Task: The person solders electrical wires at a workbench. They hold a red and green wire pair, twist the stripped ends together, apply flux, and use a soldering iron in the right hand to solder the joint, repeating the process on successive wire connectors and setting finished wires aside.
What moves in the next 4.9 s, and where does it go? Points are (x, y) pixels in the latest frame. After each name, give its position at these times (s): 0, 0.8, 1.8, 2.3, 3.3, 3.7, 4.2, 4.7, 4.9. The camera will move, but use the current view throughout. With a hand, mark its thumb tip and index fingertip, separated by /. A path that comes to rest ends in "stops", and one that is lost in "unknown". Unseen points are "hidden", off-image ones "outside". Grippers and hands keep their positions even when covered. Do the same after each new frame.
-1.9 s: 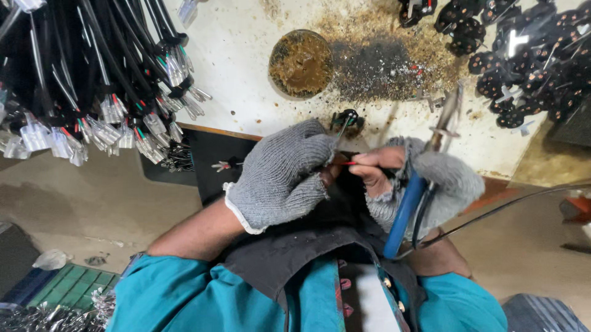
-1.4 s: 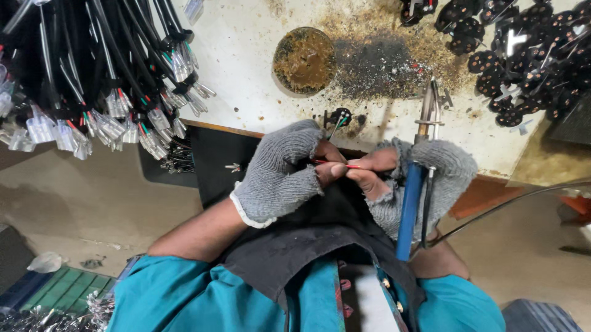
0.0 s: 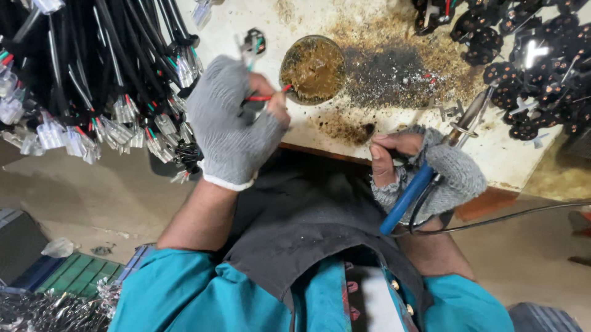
blue-handled soldering iron: (432, 168) (385, 165) (401, 188) (382, 202) (386, 205) (379, 206) (378, 206) (525, 193) (580, 127)
black cable with red and green wires: (226, 115) (283, 154) (281, 151) (282, 151) (282, 151) (281, 151) (282, 150) stops
round black connector with copper contacts: (254, 41) (339, 142) (342, 140) stops
left hand: (284, 93)/(261, 105) (329, 170)/(323, 150) (334, 154)/(330, 140) (336, 157)/(335, 136) (340, 154)/(338, 138) (342, 155)/(339, 137) (342, 153)/(341, 137) (342, 153)/(336, 138) (341, 159)/(334, 140)
right hand: (375, 146)/(384, 140) (354, 160)/(364, 141) (363, 206)/(384, 164) (364, 201)/(371, 185) (361, 206)/(373, 190) (365, 207)/(376, 204) (364, 204)/(376, 202) (484, 166)/(493, 163) (555, 88)/(566, 85)

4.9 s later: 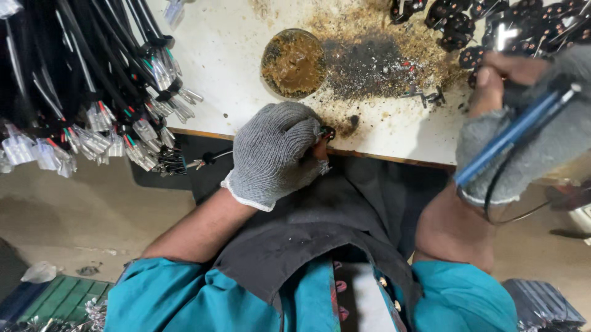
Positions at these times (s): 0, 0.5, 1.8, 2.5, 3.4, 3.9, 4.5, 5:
blue-handled soldering iron: (545, 106) (483, 144) (391, 126) (389, 145) (420, 147) (381, 127) (382, 135) (396, 148)
black cable with red and green wires: (268, 146) (266, 147) (265, 143) (261, 140) (251, 156) hidden hidden hidden
black cable with red and green wires: hidden hidden hidden hidden hidden hidden (33, 12) (93, 191)
round black connector with copper contacts: (327, 133) (327, 132) (328, 131) (327, 126) (351, 113) hidden hidden hidden
round black connector with copper contacts: hidden (425, 95) (357, 110) (353, 113) (351, 112) (350, 112) (342, 118) (343, 121)
left hand: (325, 154)/(316, 135) (327, 156)/(320, 131) (323, 150)/(321, 128) (316, 142)/(317, 122) (264, 164)/(255, 145) (432, 79)/(477, 40) (98, 41)/(30, 0) (120, 148)/(113, 113)
right hand: (520, 71)/(529, 68) (448, 104)/(453, 100) (363, 121)/(365, 113) (361, 124)/(358, 123) (357, 134)/(372, 104) (370, 119)/(362, 104) (347, 124)/(353, 115) (342, 134)/(357, 118)

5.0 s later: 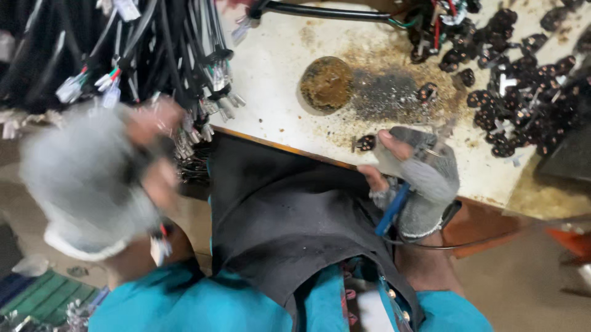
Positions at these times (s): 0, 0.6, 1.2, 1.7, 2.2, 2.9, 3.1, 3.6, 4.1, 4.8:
blue-handled soldering iron: (413, 177) (407, 200) (424, 211) (428, 210) (423, 202) (415, 173) (406, 172) (393, 180) (390, 217) (373, 219)
black cable with red and green wires: (152, 166) (309, 189) (308, 183) (310, 182) (307, 180) (247, 119) (249, 120) (286, 160) stops
round black connector with copper contacts: (367, 142) (367, 142) (367, 142) (367, 142) (367, 142) (367, 142) (367, 142) (350, 150) stops
left hand: (181, 135)/(184, 107) (344, 209)/(336, 183) (351, 200)/(349, 185) (347, 200)/(344, 189) (342, 199)/(334, 177) (299, 113)/(287, 109) (301, 113)/(287, 110) (331, 167)/(324, 159) (337, 170)/(328, 156) (342, 182)/(339, 149)
right hand: (364, 159)/(380, 146) (358, 197)/(359, 189) (357, 188)/(349, 190) (365, 196)/(366, 188) (365, 193)/(373, 188) (382, 152)/(383, 149) (375, 157)/(381, 155) (341, 179)/(363, 157) (361, 211)/(375, 200) (357, 212)/(367, 223)

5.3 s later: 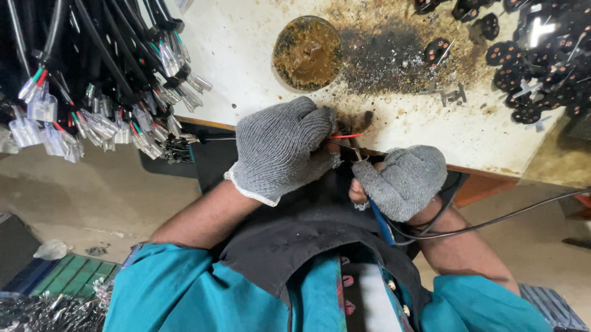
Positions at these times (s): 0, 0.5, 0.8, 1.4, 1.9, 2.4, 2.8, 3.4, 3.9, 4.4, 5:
blue-handled soldering iron: (371, 189) (383, 192) (378, 192) (378, 190) (409, 147) (409, 148) (410, 156) (419, 157) (415, 181) (434, 159) (424, 158)
black cable with red and green wires: (272, 139) (274, 138) (273, 139) (272, 137) (272, 135) (274, 135) (286, 148) (288, 162) (284, 166) (216, 103) (266, 158)
round black connector with copper contacts: (343, 128) (343, 128) (343, 128) (343, 128) (343, 128) (343, 126) (351, 136) (353, 139) (332, 122) (252, 23) (330, 130)
left hand: (337, 152)/(328, 123) (337, 155)/(325, 125) (338, 152)/(330, 121) (339, 150)/(326, 126) (337, 149)/(322, 125) (337, 148)/(327, 125) (340, 148)/(336, 138) (335, 169)/(335, 156) (332, 173)/(321, 166) (279, 87)/(256, 86) (312, 184)/(296, 172)
right hand: (360, 188)/(365, 183) (363, 188)/(370, 174) (356, 194)/(362, 183) (356, 184)/(363, 176) (368, 139)/(396, 113) (348, 151)/(358, 137) (356, 152)/(364, 148) (353, 163)/(356, 156) (352, 168)/(359, 165) (378, 126)/(387, 134) (356, 143)/(374, 127)

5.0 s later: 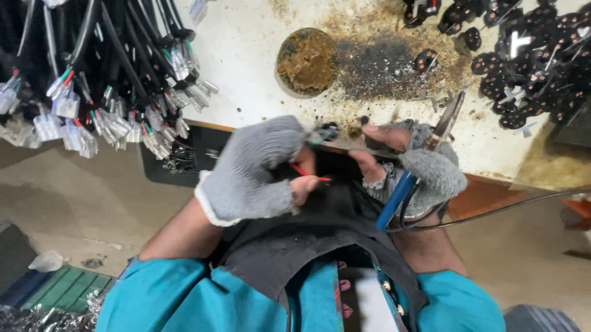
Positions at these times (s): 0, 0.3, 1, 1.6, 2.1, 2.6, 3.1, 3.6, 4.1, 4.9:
blue-handled soldering iron: (418, 164) (425, 170) (382, 152) (381, 151) (380, 195) (370, 193) (371, 195) (393, 196) (370, 196) (371, 196)
black cable with red and green wires: (268, 161) (299, 170) (273, 148) (272, 147) (275, 146) (273, 144) stops
round black connector with copper contacts: (328, 132) (360, 146) (335, 131) stops
left hand: (311, 186)/(296, 175) (344, 191)/(331, 178) (322, 158)/(318, 133) (325, 151)/(323, 126) (331, 142)/(323, 133) (333, 145)/(327, 133) (334, 147)/(330, 134) (333, 151)/(328, 132) (334, 146)/(328, 132) (335, 142)/(329, 133)
right hand: (354, 151)/(370, 135) (359, 150)/(375, 140) (342, 149)/(355, 137) (342, 147)/(347, 128) (350, 203)/(360, 178) (348, 192)/(356, 174) (348, 193)/(355, 175) (369, 186)/(376, 169) (350, 192)/(356, 177) (352, 193)/(359, 174)

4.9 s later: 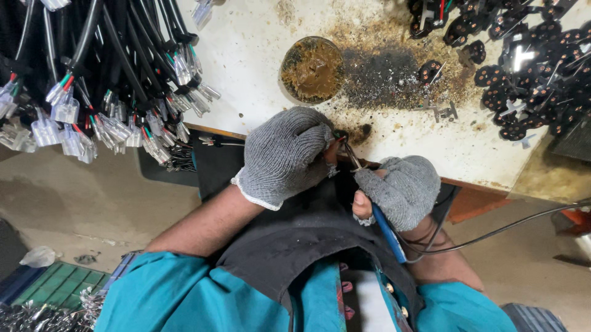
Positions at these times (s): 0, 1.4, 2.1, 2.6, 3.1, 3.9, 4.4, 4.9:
blue-handled soldering iron: (371, 199) (399, 156) (393, 158) (403, 159) (396, 147) (421, 154) (423, 156) (384, 143)
black cable with red and green wires: (275, 144) (276, 141) (275, 143) (277, 141) (278, 141) (281, 139) (262, 156) hidden
round black connector with copper contacts: (340, 136) (341, 135) (343, 134) (344, 134) (342, 132) (354, 138) (358, 132) hidden
round black connector with copper contacts: (430, 72) (363, 133) (363, 131) (363, 128) (363, 126) (364, 128) (360, 127) (357, 125)
left hand: (337, 146)/(332, 138) (331, 156)/(330, 133) (334, 159)/(332, 130) (335, 152)/(334, 130) (333, 154)/(333, 134) (334, 149)/(324, 142) (263, 162)/(271, 140) (450, 108)/(431, 104)
right hand: (352, 196)/(360, 178) (374, 141)/(367, 133) (363, 139)/(362, 134) (363, 149)/(360, 138) (364, 130)/(366, 128) (378, 135)/(377, 124) (351, 155)/(378, 125) (361, 130)/(369, 123)

